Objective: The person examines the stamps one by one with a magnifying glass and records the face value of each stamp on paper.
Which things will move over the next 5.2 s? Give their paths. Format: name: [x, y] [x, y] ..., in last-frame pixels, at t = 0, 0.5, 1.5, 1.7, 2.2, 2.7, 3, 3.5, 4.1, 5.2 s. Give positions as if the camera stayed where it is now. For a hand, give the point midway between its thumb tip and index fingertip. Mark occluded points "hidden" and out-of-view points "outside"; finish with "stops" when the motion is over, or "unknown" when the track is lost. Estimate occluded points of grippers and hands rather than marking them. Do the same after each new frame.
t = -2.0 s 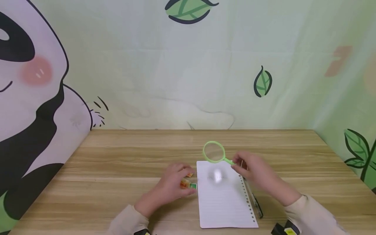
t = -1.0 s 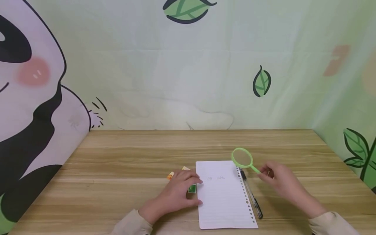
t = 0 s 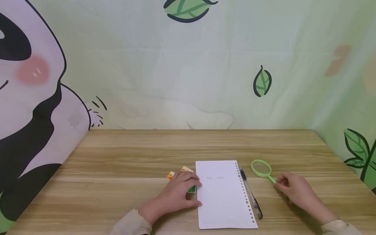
black and clear pen: [251, 193] [251, 193] [251, 193] [251, 193] [251, 193] [252, 193] [252, 193] [248, 181] [236, 173] [251, 165]
right hand: [266, 179] [266, 179] [244, 169] [241, 171] [237, 174] [237, 174] [237, 172] [235, 162] [232, 159] [226, 159]

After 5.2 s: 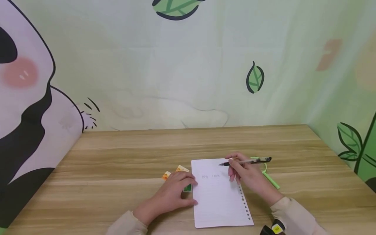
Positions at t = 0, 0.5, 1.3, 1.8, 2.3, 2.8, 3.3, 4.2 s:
black and clear pen: [246, 162] [244, 164] [248, 171] stops
right hand: [221, 157] [220, 160] [220, 168] [221, 168] [222, 170] [223, 169] stops

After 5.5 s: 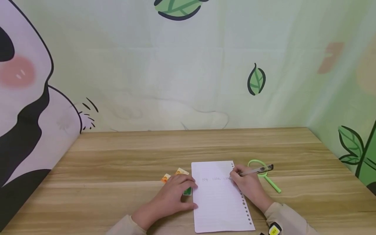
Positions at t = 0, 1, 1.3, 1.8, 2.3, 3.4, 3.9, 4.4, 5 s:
black and clear pen: [251, 172] [252, 171] [252, 171] [254, 171] [254, 171] [249, 177] [235, 177] [235, 177] [238, 177]
right hand: [227, 171] [227, 171] [228, 171] [229, 169] [227, 165] [227, 163] [233, 163] [234, 160] [235, 157]

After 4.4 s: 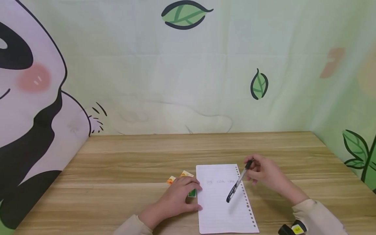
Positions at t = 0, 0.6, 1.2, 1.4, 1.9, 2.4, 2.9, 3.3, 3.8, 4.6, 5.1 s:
black and clear pen: [240, 180] [243, 180] [248, 178] [250, 177] [252, 185] [252, 191] [252, 193] stops
right hand: [238, 163] [239, 160] [239, 154] [240, 151] [239, 160] [238, 166] [237, 169] [236, 170] [237, 167] [252, 167] [261, 178]

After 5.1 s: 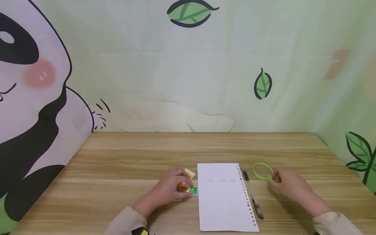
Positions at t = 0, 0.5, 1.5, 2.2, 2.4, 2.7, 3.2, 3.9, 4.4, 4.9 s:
green magnifying glass: [271, 179] [271, 179] [268, 166] [245, 160] [238, 164] [225, 174] [210, 188] [207, 197] [206, 198] [214, 188]
right hand: [262, 177] [263, 181] [265, 169] [244, 164] [237, 168] [227, 175] [214, 187] [210, 194] [210, 195] [217, 187]

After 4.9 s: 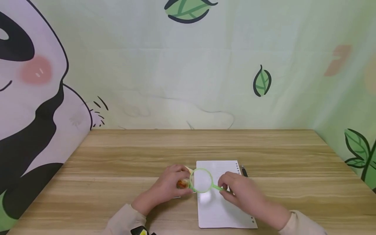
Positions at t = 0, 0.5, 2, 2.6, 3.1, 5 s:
green magnifying glass: [212, 185] [232, 172] [272, 181] stops
left hand: [190, 181] [196, 182] [198, 187] stops
right hand: [216, 184] [233, 175] [268, 183] [267, 181] [259, 170] [237, 176]

